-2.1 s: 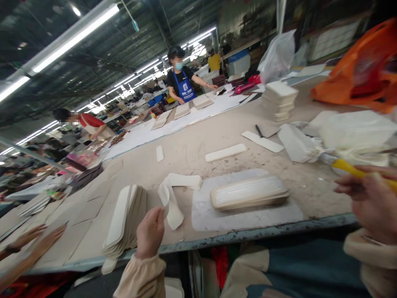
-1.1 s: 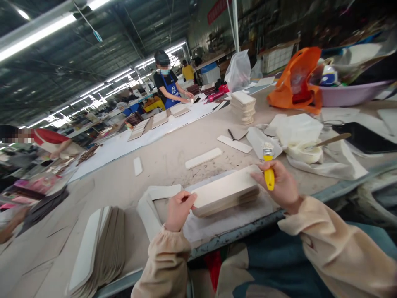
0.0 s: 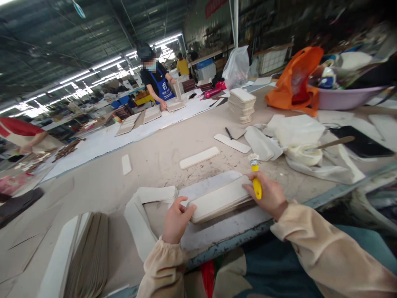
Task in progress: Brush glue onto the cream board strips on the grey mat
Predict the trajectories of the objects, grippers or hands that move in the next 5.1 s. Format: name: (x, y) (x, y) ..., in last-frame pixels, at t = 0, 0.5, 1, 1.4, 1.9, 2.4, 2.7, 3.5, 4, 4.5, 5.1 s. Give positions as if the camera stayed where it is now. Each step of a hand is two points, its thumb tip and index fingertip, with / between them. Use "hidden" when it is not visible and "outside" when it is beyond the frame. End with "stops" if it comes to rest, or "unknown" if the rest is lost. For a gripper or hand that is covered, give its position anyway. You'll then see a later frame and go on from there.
yellow-handled glue brush: (256, 180) (220, 204) (260, 186) (262, 185) (273, 170) (268, 152) (251, 143) (223, 140) (225, 140) (269, 172) (209, 201)
thin white strip: (220, 199) (218, 198) (219, 198) (218, 200) (219, 190) (220, 176) (211, 165) (199, 155) stops
cream board strip: hidden hidden hidden hidden (223, 195) (220, 179) (210, 167) (199, 155) (201, 156) hidden hidden
left hand: (193, 206)/(189, 202) (196, 206)/(190, 202) (195, 206)/(189, 202) (193, 205)/(189, 202) (190, 201)/(186, 198) (188, 187)/(193, 187) (186, 177)/(191, 178) (183, 160)/(182, 164) (183, 162)/(179, 162) (202, 228)/(189, 195) (201, 221)/(186, 193)
right hand: (245, 184)/(250, 179) (217, 223)/(220, 213) (247, 191)/(252, 188) (252, 187)/(257, 187) (257, 175)/(266, 172) (250, 157)/(262, 154) (236, 149)/(247, 145) (218, 145)/(221, 142) (218, 146)/(222, 143) (266, 169)/(259, 168) (204, 195)/(207, 204)

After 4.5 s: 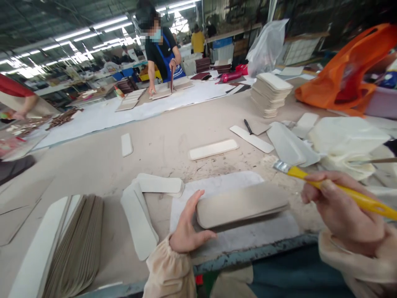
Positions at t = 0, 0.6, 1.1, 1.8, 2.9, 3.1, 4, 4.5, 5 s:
yellow-handled glue brush: (329, 187) (230, 207) (284, 192) (233, 211) (306, 220) (267, 232) (320, 209) (351, 196) (338, 192)
left hand: (214, 236)/(200, 193) (212, 226)/(196, 190) (211, 223)/(197, 190) (213, 227)/(197, 189) (212, 223)/(199, 192) (212, 224)/(198, 191) (197, 209)/(192, 194) (179, 189)/(173, 190) (162, 180)/(164, 182)
right hand: (323, 183)/(309, 179) (225, 200)/(225, 210) (277, 186)/(272, 192) (228, 205)/(227, 213) (291, 216)/(289, 216) (263, 228)/(265, 236) unknown

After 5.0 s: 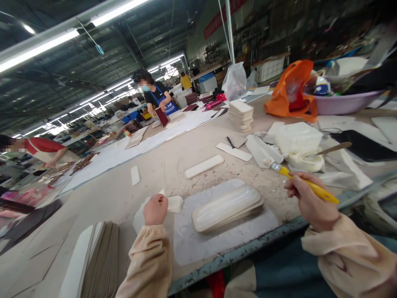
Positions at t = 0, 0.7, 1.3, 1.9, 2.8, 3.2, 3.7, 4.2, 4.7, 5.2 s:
yellow-handled glue brush: (278, 182) (260, 180) (259, 185) (259, 188) (255, 187) (222, 213) (260, 188) (263, 183) (270, 158) (275, 161)
thin white strip: (161, 196) (210, 189) (222, 204) (222, 205) (221, 207) (221, 208) (222, 207) (222, 205) (239, 206) (259, 213)
cream board strip: (226, 206) (226, 206) (226, 206) hidden hidden hidden hidden hidden (240, 208) (260, 214)
left hand: (163, 198)/(165, 200) (182, 206)/(176, 201) (194, 224)/(193, 231) (196, 220)/(190, 212) (200, 219)/(193, 211) (201, 220)/(192, 211) (200, 220)/(192, 211) (199, 218)/(191, 206) (226, 220)/(228, 217) (255, 239)/(250, 236)

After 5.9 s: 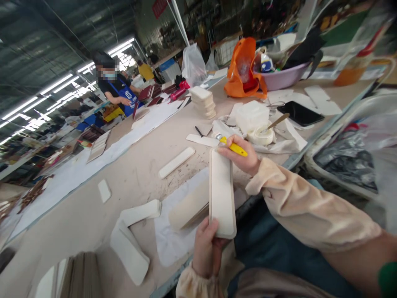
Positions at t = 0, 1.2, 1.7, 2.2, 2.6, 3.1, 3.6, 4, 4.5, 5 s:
yellow-handled glue brush: (231, 146) (191, 140) (194, 145) (195, 165) (197, 198) (188, 202) (224, 170) (208, 217) (185, 215) (231, 174)
thin white strip: (222, 193) (175, 162) (178, 165) stops
cream board strip: (223, 194) (175, 164) (178, 166) hidden hidden hidden hidden hidden hidden hidden
left hand: (218, 220)/(222, 216) (160, 169)/(157, 171) (161, 173)/(158, 173) (179, 233)/(167, 207) (185, 231)/(171, 208) (186, 228)/(167, 206) (185, 227)/(168, 206) (187, 228)/(166, 207) (189, 231)/(165, 207) (187, 228)/(167, 207)
right hand: (220, 153)/(229, 150) (188, 147)/(190, 143) (190, 150)/(191, 147) unknown

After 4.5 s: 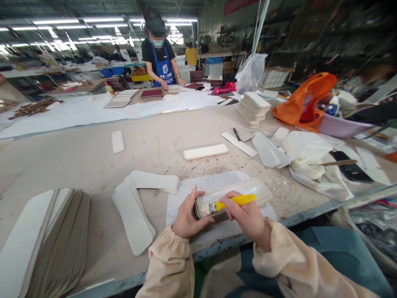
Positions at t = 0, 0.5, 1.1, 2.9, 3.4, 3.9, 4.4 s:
yellow-handled glue brush: (228, 204) (292, 187) (276, 198) hidden hidden (336, 187) (333, 189)
left hand: (212, 220)/(196, 186) (210, 216)/(199, 187) (207, 214)/(198, 187) (211, 220)/(202, 192) (191, 199)/(183, 185) (174, 187)/(169, 188) (176, 183)/(170, 185)
right hand: (224, 198)/(227, 209) (281, 182)/(279, 185) (265, 196)/(262, 194) unknown

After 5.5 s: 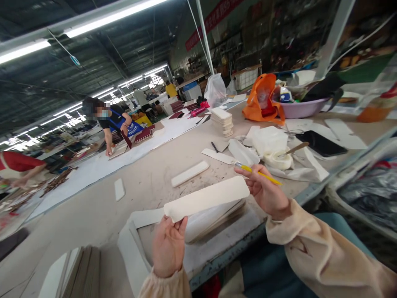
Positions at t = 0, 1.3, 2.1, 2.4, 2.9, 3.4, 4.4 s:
yellow-handled glue brush: (257, 174) (239, 186) (210, 220) (226, 208) (243, 189) (241, 176) (255, 167)
thin white strip: (207, 198) (208, 211) (210, 214) (208, 215) (209, 211) (214, 208) (248, 215)
cream board strip: (212, 216) hidden hidden hidden hidden (215, 210) (246, 218)
left hand: (172, 217)/(171, 212) (187, 229)/(177, 217) (189, 228)/(182, 222) (190, 228)/(183, 222) (188, 228)/(182, 221) (206, 214)/(203, 201) (236, 236)/(247, 240)
right hand: (251, 174)/(254, 175) (227, 192)/(233, 188) (207, 244)/(209, 230) (222, 224)/(223, 212) (233, 195)/(238, 190) (228, 187)/(238, 180) (242, 173)/(251, 168)

